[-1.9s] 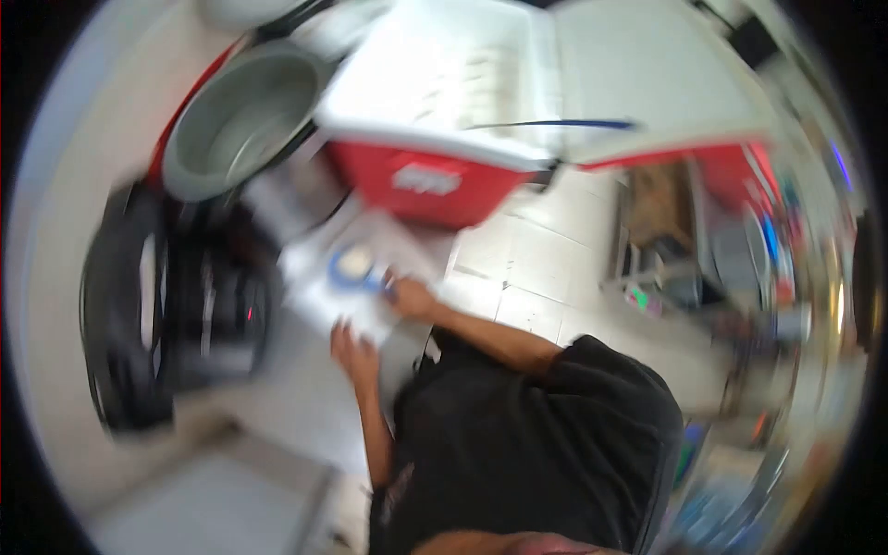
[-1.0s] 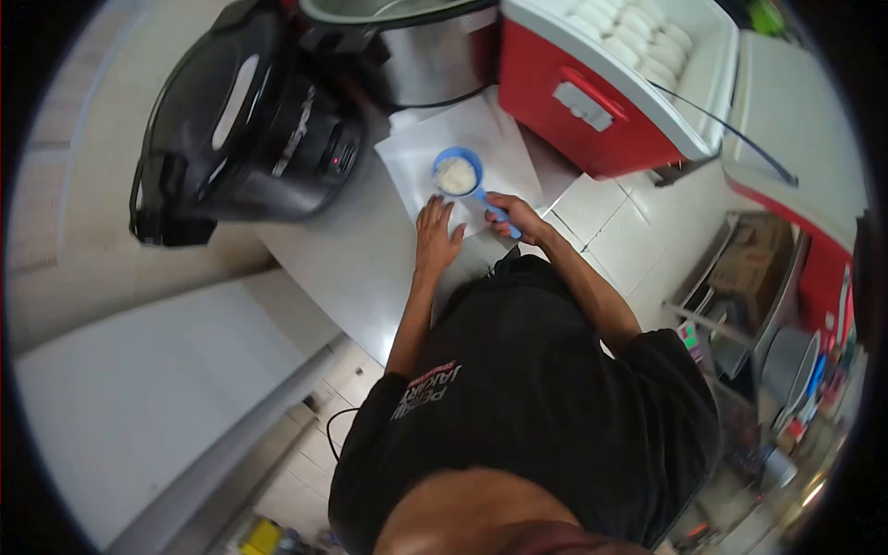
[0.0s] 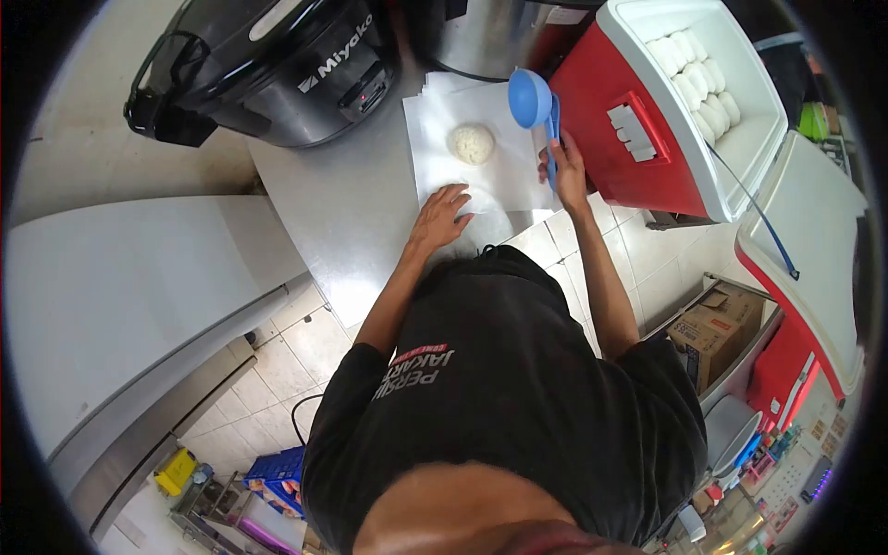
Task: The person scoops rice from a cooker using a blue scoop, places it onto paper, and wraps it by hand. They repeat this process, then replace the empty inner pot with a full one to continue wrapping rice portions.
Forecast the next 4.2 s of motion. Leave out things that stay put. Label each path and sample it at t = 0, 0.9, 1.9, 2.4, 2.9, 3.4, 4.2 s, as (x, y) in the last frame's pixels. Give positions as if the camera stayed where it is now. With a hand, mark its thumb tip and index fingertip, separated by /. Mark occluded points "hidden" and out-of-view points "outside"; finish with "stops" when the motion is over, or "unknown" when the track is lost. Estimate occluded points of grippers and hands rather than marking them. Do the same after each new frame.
blue rice scoop: (531, 103) (718, 65) (674, 86) stops
white wrapping paper sheet: (475, 153) (473, 142) (477, 154) (476, 148) (475, 147) (473, 145) (472, 170)
left hand: (470, 213)/(467, 195) (450, 202)/(460, 194) (467, 201)/(464, 191) (468, 191)/(464, 185) (465, 198)/(463, 193) (455, 206)/(465, 186) (436, 180)/(435, 178)
right hand: (548, 139)/(546, 121) (730, 108)/(741, 92) unknown

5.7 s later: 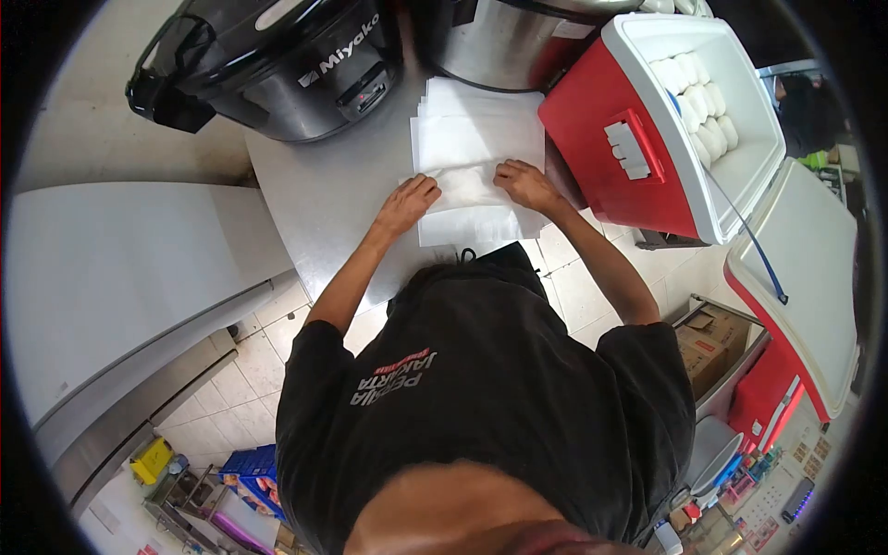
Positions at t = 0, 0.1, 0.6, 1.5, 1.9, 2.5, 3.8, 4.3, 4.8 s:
blue rice scoop: (674, 103) (674, 103) (674, 103) (674, 103) (674, 103) (674, 103) (674, 103) (691, 62) (695, 71)
portion of white rice: (466, 183) (466, 184) (462, 182) (463, 183) (481, 172) (463, 170) (638, 75) (647, 80) hidden
white wrapping paper sheet: (466, 183) (466, 184) (462, 182) (465, 183) (483, 172) (465, 169) (640, 74) (647, 80) hidden
left hand: (423, 195)/(433, 187) (427, 200)/(435, 192) (431, 194)/(439, 182) (442, 185)/(438, 172) (468, 181)/(463, 169) (471, 179)/(457, 154) (480, 174)/(476, 172) (481, 173)/(477, 170) (493, 196)/(491, 162)
right hand: (507, 183)/(499, 179) (504, 185)/(498, 182) (491, 182)/(490, 164) (473, 201)/(483, 185) (466, 177)/(491, 169) (470, 180)/(466, 160) (641, 70)/(638, 75) (701, 98)/(686, 97) (720, 95)/(704, 92)

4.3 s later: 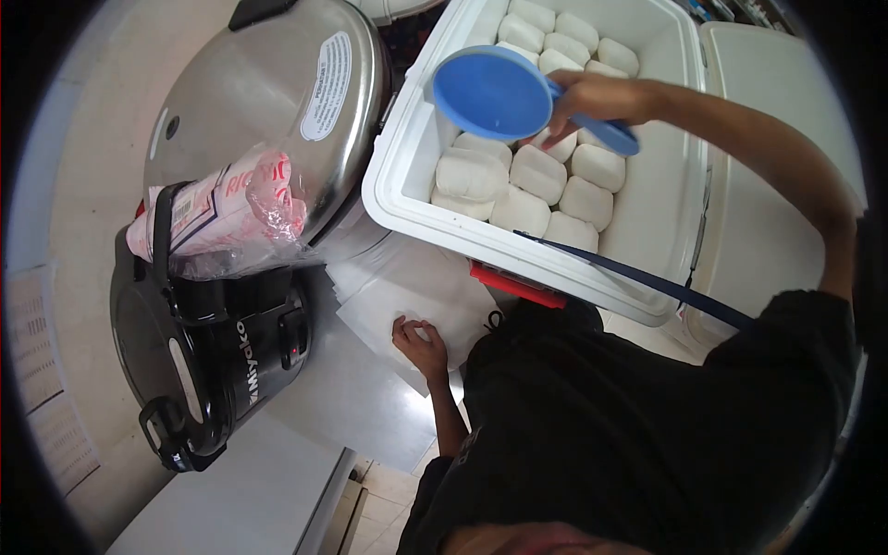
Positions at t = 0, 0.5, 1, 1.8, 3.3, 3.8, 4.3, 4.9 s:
blue rice scoop: (499, 94) (502, 154) (175, 373) (434, 261) (408, 327) stops
stack of white wrapping papers: (409, 294) (409, 294) (409, 294) (415, 296) (397, 314) (397, 314) (397, 314) (407, 300)
red and white cooler box: (541, 160) (541, 160) (541, 160) (541, 160) (542, 132) (548, 128) (546, 147) (524, 120)
left hand: (423, 321)/(418, 322) (447, 330)/(423, 307) (429, 298)/(409, 275) (394, 327)/(374, 326) (368, 286)/(351, 276) (355, 331)/(349, 324) (353, 352)/(336, 349) (402, 395)/(376, 391)
right hand: (550, 127)/(533, 132) (567, 130)/(546, 129) (206, 384)/(168, 358) (452, 287)/(470, 253) (529, 286)/(557, 258) (475, 254)/(519, 231) (454, 263)/(499, 230) (447, 326)/(437, 283)

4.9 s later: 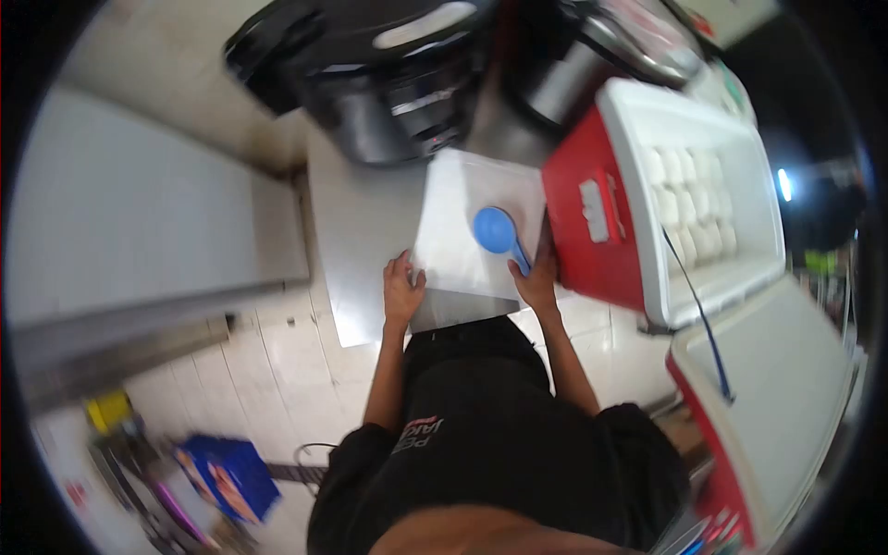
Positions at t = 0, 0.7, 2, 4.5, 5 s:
blue rice scoop: (497, 232) (497, 232) (497, 232) (497, 232) (450, 271)
stack of white wrapping papers: (480, 225) (460, 230) (389, 205) stops
red and white cooler box: (659, 201) (659, 201) (665, 204) (574, 160) (574, 160)
black rice cooker lid: (368, 28) (368, 28) (400, 9) (600, 9) hidden
left hand: (421, 271)/(407, 248) (381, 281)/(369, 258) (300, 60)/(269, 25) (263, 43)/(285, 44) (263, 30)/(293, 27)
right hand: (513, 254)/(543, 220) (484, 260)/(512, 253) (613, 138)/(647, 180) unknown

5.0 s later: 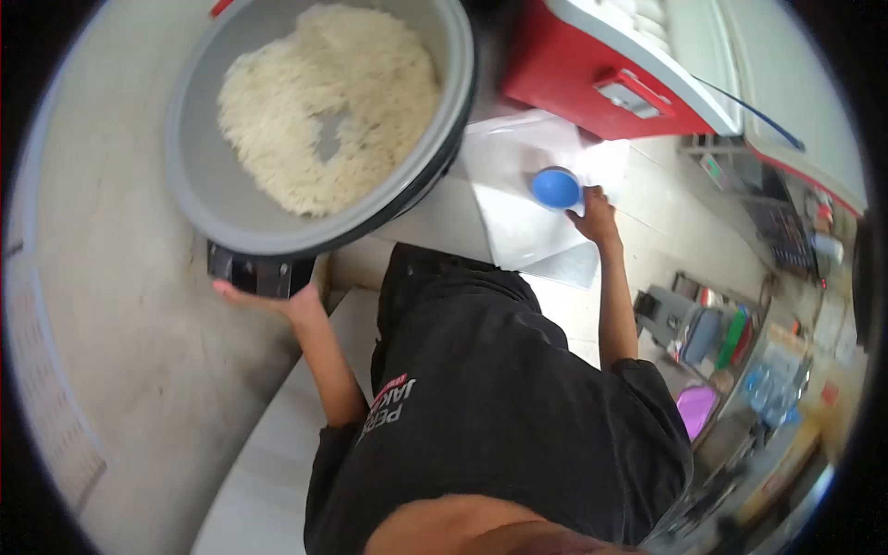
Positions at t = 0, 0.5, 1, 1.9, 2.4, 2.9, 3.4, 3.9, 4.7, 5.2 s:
blue rice scoop: (558, 189) (574, 150) (303, 63) (318, 125) (334, 194) (312, 157) (318, 187) (299, 120) (316, 190) (330, 161)
portion of white rice: hidden hidden hidden hidden hidden hidden hidden hidden (228, 220) (161, 226)
left hand: (219, 281)/(224, 237) (291, 279)/(281, 252) (304, 251)/(291, 230) (354, 215)/(332, 210) (354, 219)/(332, 215) (356, 218)/(333, 215) (354, 217)/(332, 216) (318, 224)/(317, 216) (352, 213)/(322, 217) (348, 217)/(316, 222)
right hand: (580, 206)/(585, 183) (602, 178)/(593, 149) (332, 46)/(320, 31) (346, 91)/(326, 86) (365, 163)/(374, 160) (336, 147)/(344, 143) (352, 151)/(364, 153) (329, 92)/(315, 71) (337, 172)/(343, 172) (365, 146)/(368, 149)

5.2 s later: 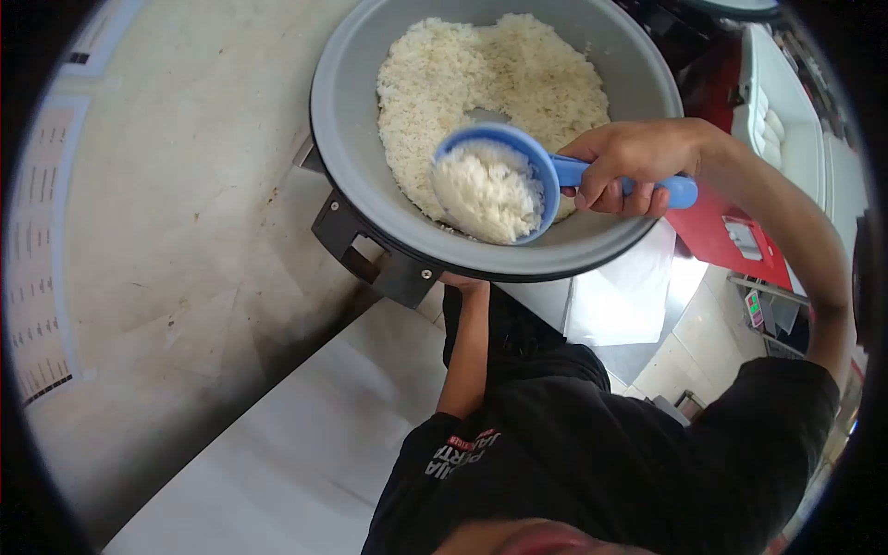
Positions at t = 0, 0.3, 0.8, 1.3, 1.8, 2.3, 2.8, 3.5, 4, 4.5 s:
blue rice scoop: (499, 180) (686, 204) (636, 298) (613, 265) (645, 241) (530, 130) (504, 148) stops
portion of white rice: (486, 190) (812, 296) (685, 314) (695, 322) (706, 332) (706, 332) (706, 332) (706, 332) (691, 341) (703, 355)
white wrapping paper sheet: hidden hidden (622, 280) (622, 280) (622, 280) (625, 296) (635, 275) (617, 299) (613, 291) (629, 307)
left hand: (473, 239)/(433, 227) (483, 266)/(478, 256) (585, 301)/(605, 254) (590, 313)/(601, 285) (591, 304)/(594, 302) (595, 308)/(596, 302) (615, 285)/(615, 282) (602, 293)/(603, 288) (602, 281)/(609, 264) (622, 307)/(640, 290)
right hand: (590, 203)/(584, 205) (739, 267)/(712, 277) (662, 333)/(652, 321) (635, 302)/(651, 277) (670, 298)/(697, 277) (667, 185)/(665, 144) (627, 329)/(636, 311) (642, 323)/(638, 319) (643, 300)/(657, 290) (645, 296)/(644, 282)

